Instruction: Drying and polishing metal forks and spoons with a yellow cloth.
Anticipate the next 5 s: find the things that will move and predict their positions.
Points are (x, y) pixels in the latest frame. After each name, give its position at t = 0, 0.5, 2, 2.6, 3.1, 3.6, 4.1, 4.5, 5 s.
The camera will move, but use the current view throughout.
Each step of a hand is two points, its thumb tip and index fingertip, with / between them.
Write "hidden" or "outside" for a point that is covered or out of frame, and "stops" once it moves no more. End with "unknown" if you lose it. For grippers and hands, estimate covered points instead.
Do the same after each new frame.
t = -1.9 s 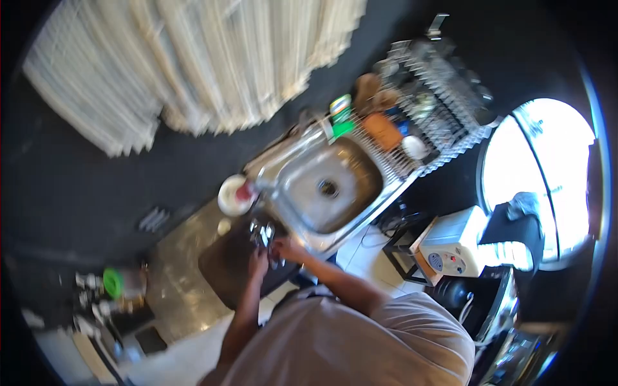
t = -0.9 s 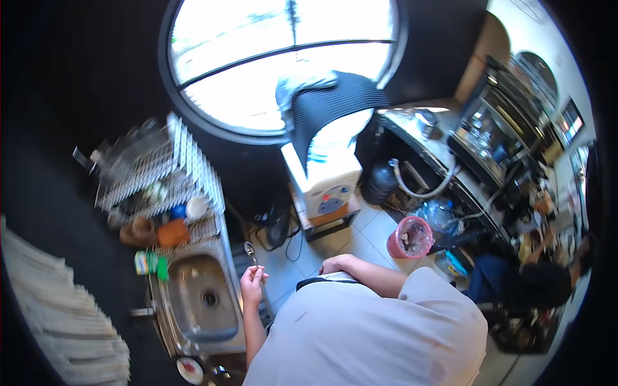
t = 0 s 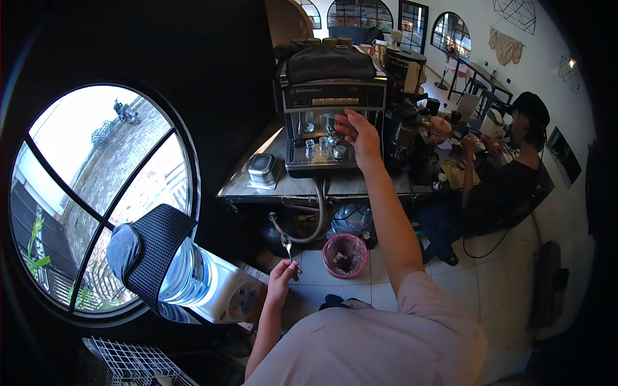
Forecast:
small metal spoon: (289, 251) (272, 213) outside outside hidden hidden hidden hidden hidden
left hand: (293, 265)/(297, 266) (281, 223)/(285, 223) outside outside unknown
right hand: (354, 115)/(348, 112) (337, 84)/(345, 73) outside outside outside outside unknown

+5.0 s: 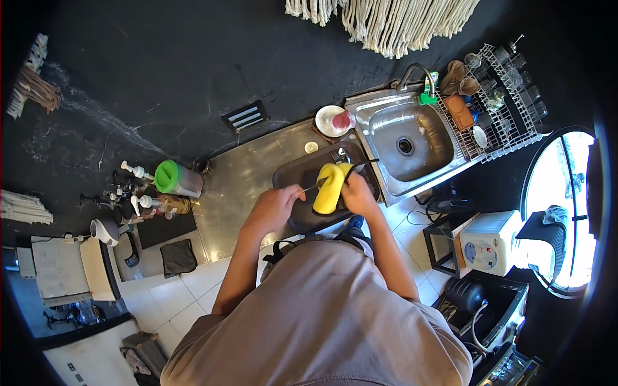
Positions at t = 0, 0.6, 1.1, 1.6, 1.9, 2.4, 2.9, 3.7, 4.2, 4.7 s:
small metal spoon: (311, 188) (280, 155) (336, 198) (341, 167) (343, 150) (312, 172) (294, 171) (234, 162) hidden hidden
yellow cloth with dark backing: (330, 186) (360, 173) (347, 162) (332, 172) (330, 182) (321, 210) (310, 201) (297, 205) (299, 181) (316, 176)
left hand: (296, 193)/(300, 196) (268, 172)/(283, 174) (331, 206)/(338, 211) (325, 202)/(329, 210) (316, 205)/(316, 217) (307, 184)/(320, 179) (294, 178)/(305, 181) (233, 165)/(242, 164) (291, 189)/(301, 192) (303, 201)/(312, 202)
right hand: (340, 181)/(334, 172) (371, 162)/(361, 150) (352, 150)/(342, 144) (339, 164)/(327, 165) (341, 173)/(327, 169) (327, 187)/(312, 185) (313, 198)/(306, 204) (303, 204)/(306, 209) (307, 192)/(300, 176) (326, 168)/(327, 175)

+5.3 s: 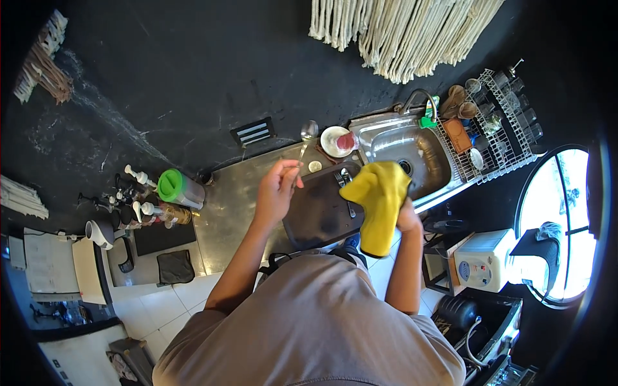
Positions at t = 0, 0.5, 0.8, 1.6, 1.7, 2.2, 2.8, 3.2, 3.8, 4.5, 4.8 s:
small metal spoon: (304, 145) hidden hidden hidden hidden (292, 188) (293, 174) (297, 172) (270, 185) (296, 208) (295, 204)
yellow cloth with dark backing: (379, 202) (327, 203) (323, 211) (323, 225) (320, 223) (316, 215) (320, 211) (323, 208) (322, 242) (392, 228) (408, 218)
left hand: (295, 172)/(300, 169) (302, 189)/(305, 188) (307, 207)/(317, 202) (307, 212)/(313, 207) (304, 209)/(308, 204) (304, 200)/(306, 197) (310, 198)/(311, 196) (309, 194)/(312, 190) (271, 189)/(275, 190) (295, 209)/(292, 208) (293, 206)/(289, 206)
right hand: (381, 195)/(376, 184) (331, 192)/(320, 186) (320, 203)/(312, 198) (314, 220)/(308, 209) (311, 224)/(306, 209) (313, 224)/(307, 210) (317, 216)/(307, 209) (322, 210)/(313, 202) (334, 227)/(320, 228) (394, 226)/(389, 217) (411, 214)/(402, 209)

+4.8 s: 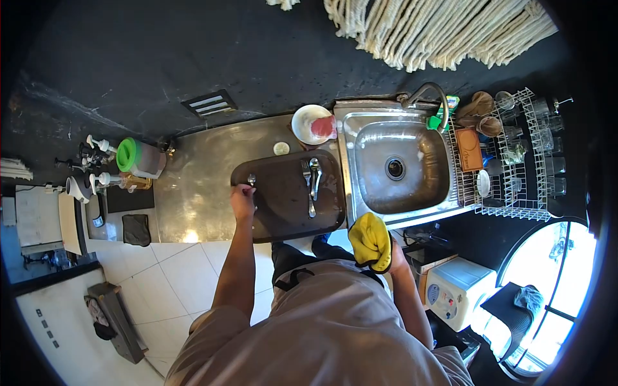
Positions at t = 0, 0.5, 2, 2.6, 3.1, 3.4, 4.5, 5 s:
yellow cloth with dark backing: (371, 242) (391, 241) (328, 184) (293, 198) (281, 207) (295, 206) (341, 220) (376, 183)
metal spoon: (314, 180) (314, 180) hidden hidden hidden hidden (319, 232) (255, 207)
left hand: (253, 188)/(249, 188) (306, 181)/(298, 183) (314, 202)/(314, 200) (272, 215)/(274, 214) (263, 220)/(265, 228) (276, 229)/(281, 238) (303, 218)/(297, 222) (229, 215)/(234, 233)
right hand: (375, 240)/(368, 229) (400, 236)/(390, 227) (339, 183)/(329, 170) (309, 198)/(309, 199) (294, 204)/(285, 194) (305, 201)/(296, 189) (336, 225)/(328, 209) (353, 205)/(348, 193)

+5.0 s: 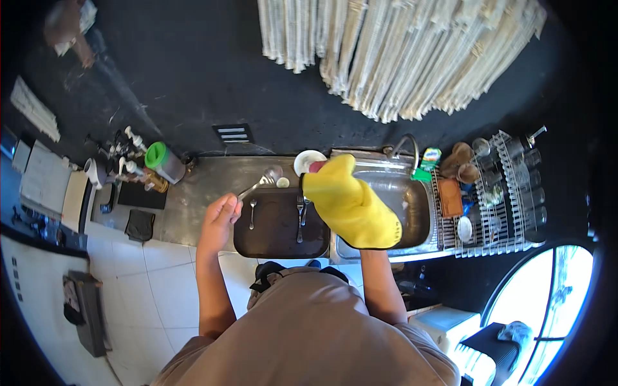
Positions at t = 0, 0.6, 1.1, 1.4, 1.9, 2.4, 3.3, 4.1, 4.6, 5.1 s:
yellow cloth with dark backing: (350, 204) (268, 197) (260, 231) (250, 234) (239, 231) (249, 236) (247, 233) (268, 242) (246, 220) (258, 226)
metal spoon: (258, 184) (260, 193) (262, 199) (247, 198) hidden hidden (216, 194) (178, 162) (204, 177) (230, 191)
left hand: (237, 197)/(237, 214) (262, 208)/(269, 209) (230, 239)/(233, 248) (232, 216)/(244, 216) (227, 217)/(238, 210) (224, 228)/(227, 213) (222, 206)/(230, 200) (181, 162)/(191, 162) (231, 228)/(235, 229) (225, 204)/(231, 204)
right hand: (331, 219)/(327, 209) (288, 172)/(274, 170) (250, 216)/(255, 215) (237, 218)/(239, 212) (223, 227)/(226, 220) (245, 223)/(244, 212) (244, 219)/(242, 214) (260, 235)/(258, 227) (241, 218)/(246, 210) (247, 225)/(247, 213)

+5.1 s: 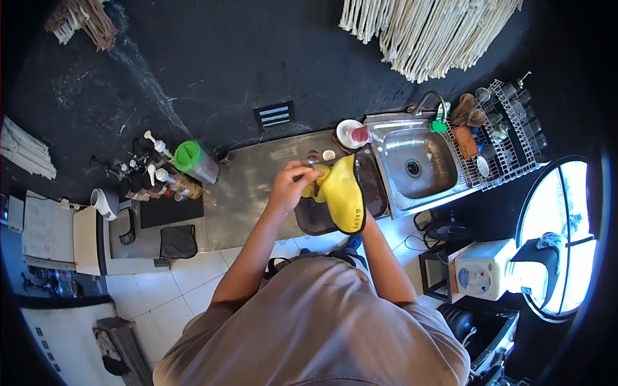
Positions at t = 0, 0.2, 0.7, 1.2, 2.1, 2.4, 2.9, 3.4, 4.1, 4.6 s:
yellow cloth with dark backing: (340, 193) (330, 202) (374, 221) (397, 210) (411, 184) (409, 186) (407, 185) (420, 179) (430, 192) (365, 175)
metal spoon: (313, 161) (311, 162) (293, 177) (313, 180) (309, 181) (306, 185) (306, 184) (309, 188) stops
left hand: (312, 175)/(315, 175) (316, 174)/(322, 175) (294, 179)/(296, 182) (310, 184)/(309, 187) (308, 188)/(305, 191) (307, 190)/(305, 193) (305, 193)/(302, 193) (356, 178)/(348, 177) (356, 181)/(350, 180) (361, 188)/(359, 189)
right hand: (327, 196)/(325, 183) (316, 199)/(317, 184) (362, 217)/(363, 212) (386, 209)/(389, 208) (405, 189)/(404, 186) (403, 192)/(402, 187) (400, 191)/(399, 186) (415, 181)/(412, 176) (432, 192)/(428, 182) (384, 172)/(370, 168)

